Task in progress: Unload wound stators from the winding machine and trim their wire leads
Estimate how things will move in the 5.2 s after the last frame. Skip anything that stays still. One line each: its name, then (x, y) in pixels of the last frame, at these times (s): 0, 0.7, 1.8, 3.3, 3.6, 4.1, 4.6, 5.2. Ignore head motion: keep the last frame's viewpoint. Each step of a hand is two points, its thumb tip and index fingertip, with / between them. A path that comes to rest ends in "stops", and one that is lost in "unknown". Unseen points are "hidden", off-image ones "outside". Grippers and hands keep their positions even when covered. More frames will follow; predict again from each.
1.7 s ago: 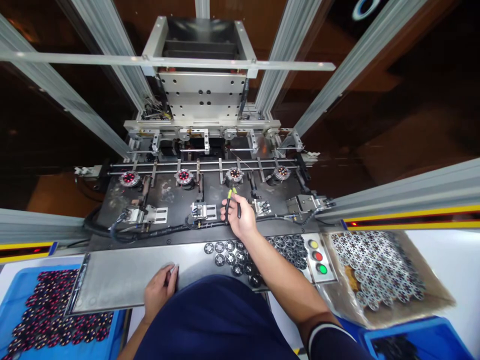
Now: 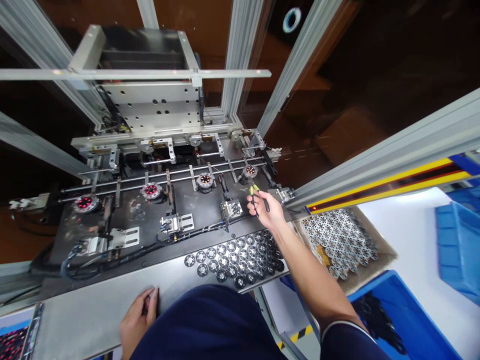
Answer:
wire cutters with green and black handles: (255, 194) (170, 305) (167, 280) stops
red-wire wound stator: (85, 203) (85, 203) (85, 203) (88, 201) (70, 201) (101, 307) (106, 297) (106, 297)
red-wire wound stator: (150, 190) (150, 190) (150, 190) (151, 188) (144, 190) (134, 292) (131, 288) (131, 288)
left hand: (157, 295)/(153, 290) (154, 304)/(164, 302) (57, 225)/(54, 210) (90, 200)/(88, 196) (78, 200)/(75, 203) (107, 309)/(108, 305) (93, 297)/(93, 281) (206, 188)/(208, 179)
right hand: (258, 192)/(253, 192) (165, 336)/(162, 323) (156, 200)/(153, 195) (147, 196)/(144, 190) (140, 200)/(140, 200) (131, 308)/(130, 304) (205, 247)/(196, 240) (254, 176)/(252, 170)

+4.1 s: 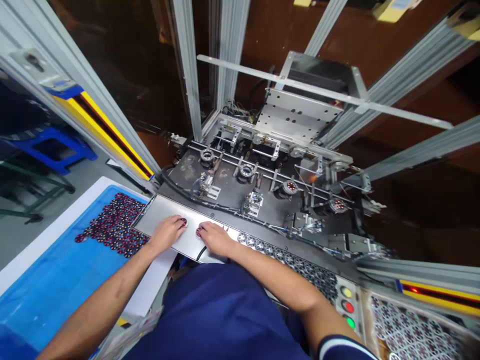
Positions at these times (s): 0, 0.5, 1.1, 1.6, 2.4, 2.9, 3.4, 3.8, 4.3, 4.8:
copper-wire wound stator: (289, 187) (289, 187) (293, 190) (297, 189) (329, 213) (310, 213) (294, 212) (279, 210) (175, 221) (176, 229)
copper-wire wound stator: (337, 205) (337, 205) (342, 208) (336, 207) (338, 207) (341, 209) (342, 208) (343, 207) (279, 232) (192, 237)
left hand: (188, 226)/(188, 224) (207, 211)/(209, 203) (292, 195)/(296, 189) (302, 190)/(302, 188) (318, 219)/(344, 200) (302, 221)/(322, 202) (289, 220)/(302, 199) (276, 221)/(282, 198) (182, 227)/(171, 214) (180, 235)/(174, 221)
right hand: (199, 237)/(198, 234) (290, 236)/(281, 226) (348, 214)/(348, 208) (338, 211)/(337, 204) (336, 209)/(335, 205) (335, 210)/(334, 204) (337, 208)/(335, 203) (339, 207)/(338, 203) (281, 241)/(271, 238) (195, 245)/(195, 238)

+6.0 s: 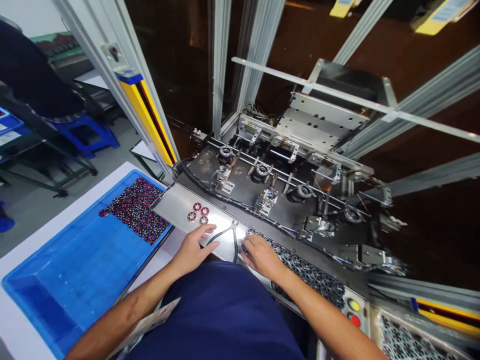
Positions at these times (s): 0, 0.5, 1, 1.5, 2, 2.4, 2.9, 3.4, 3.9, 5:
bare stator core: (245, 247) (222, 228) (223, 220) (226, 234) (228, 168) (227, 149) stops
bare stator core: hidden hidden hidden hidden hidden hidden hidden hidden (276, 253) (250, 244)
left hand: (218, 240)/(218, 226) (214, 224)/(221, 215) (226, 222)/(226, 210) (223, 236)/(232, 223) (197, 202)/(193, 193) (188, 207)/(181, 199) (189, 208)/(182, 199) (189, 207)/(182, 199) (198, 217)/(189, 202) (237, 242)/(243, 224)
right hand: (241, 250)/(238, 244) (227, 241)/(227, 223) (241, 228)/(232, 218) (243, 235)/(242, 247) (232, 165)/(229, 173) (224, 150)/(225, 148) (222, 153)/(224, 151) (231, 158)/(225, 152) (277, 252)/(272, 243) (241, 256)/(243, 238)

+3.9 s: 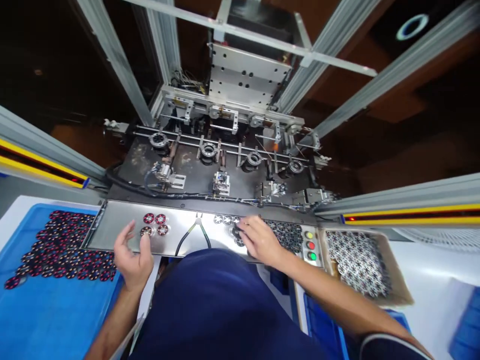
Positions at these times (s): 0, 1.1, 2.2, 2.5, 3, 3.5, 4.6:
bare stator core: (240, 235) (189, 266) (190, 270) (199, 274) (209, 144) stops
left hand: (148, 235)/(127, 224) (178, 271)/(188, 233) (193, 276)/(192, 249) (202, 289)/(207, 259) (164, 234)/(157, 218) (172, 227)/(167, 215) (179, 232)/(177, 225)
right hand: (241, 232)/(234, 225) (189, 281)/(183, 261) (206, 277)/(190, 264) (213, 284)/(211, 290) (209, 144)/(210, 150) (207, 149)/(208, 153) (225, 157)/(206, 151)

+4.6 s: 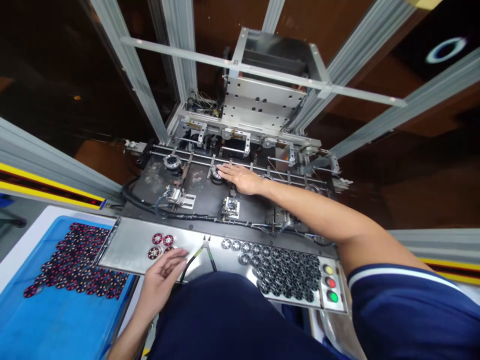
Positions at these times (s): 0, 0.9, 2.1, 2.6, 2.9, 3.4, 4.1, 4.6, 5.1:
bare stator core: hidden (276, 296) (207, 323) (233, 340) (248, 329) (269, 182) (265, 181) (266, 182) hidden
bare stator core: (244, 259) (244, 259) (244, 259) (244, 259) (244, 259) (244, 259) (239, 263) (241, 265) (221, 288)
left hand: (184, 262)/(183, 251) (227, 283)/(229, 273) (196, 333)/(205, 293) (226, 343)/(228, 307) (240, 337)/(244, 306) (233, 280)/(236, 271) (239, 274)/(239, 268) (242, 272)/(240, 267) (219, 300)/(214, 278)
right hand: (235, 181)/(217, 173) (271, 303)/(264, 298) (217, 337)/(206, 338) outside outside (269, 183)/(268, 186) (263, 185)/(260, 181) (276, 189)/(264, 182) (264, 231)/(254, 204)

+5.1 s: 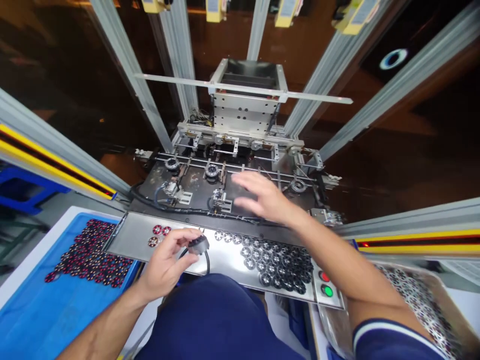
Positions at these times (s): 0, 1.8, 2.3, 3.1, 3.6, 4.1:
bare stator core: (198, 244) hidden hidden (299, 187) stops
left hand: (196, 252)/(194, 238) (208, 263)/(208, 242) (207, 263)/(210, 244) (200, 262)/(202, 244) (196, 262)/(197, 245) (191, 259)/(190, 243)

